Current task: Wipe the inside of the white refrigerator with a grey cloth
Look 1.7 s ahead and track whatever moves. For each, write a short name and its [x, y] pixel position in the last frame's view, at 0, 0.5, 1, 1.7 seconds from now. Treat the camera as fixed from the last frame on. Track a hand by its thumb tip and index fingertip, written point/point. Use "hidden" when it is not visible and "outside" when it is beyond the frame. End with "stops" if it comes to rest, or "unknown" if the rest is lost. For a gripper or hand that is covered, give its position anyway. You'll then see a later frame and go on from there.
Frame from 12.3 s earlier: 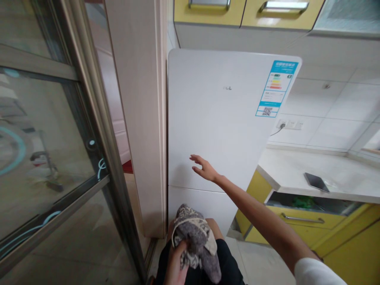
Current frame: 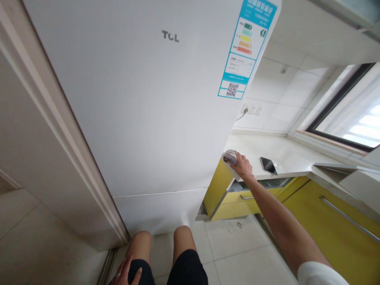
grey patterned cloth: [230, 158] [228, 183] [222, 215] [192, 240]
right hand: [232, 164]/[235, 155] [232, 190]/[239, 176] [230, 219]/[235, 201] [203, 245]/[211, 219]

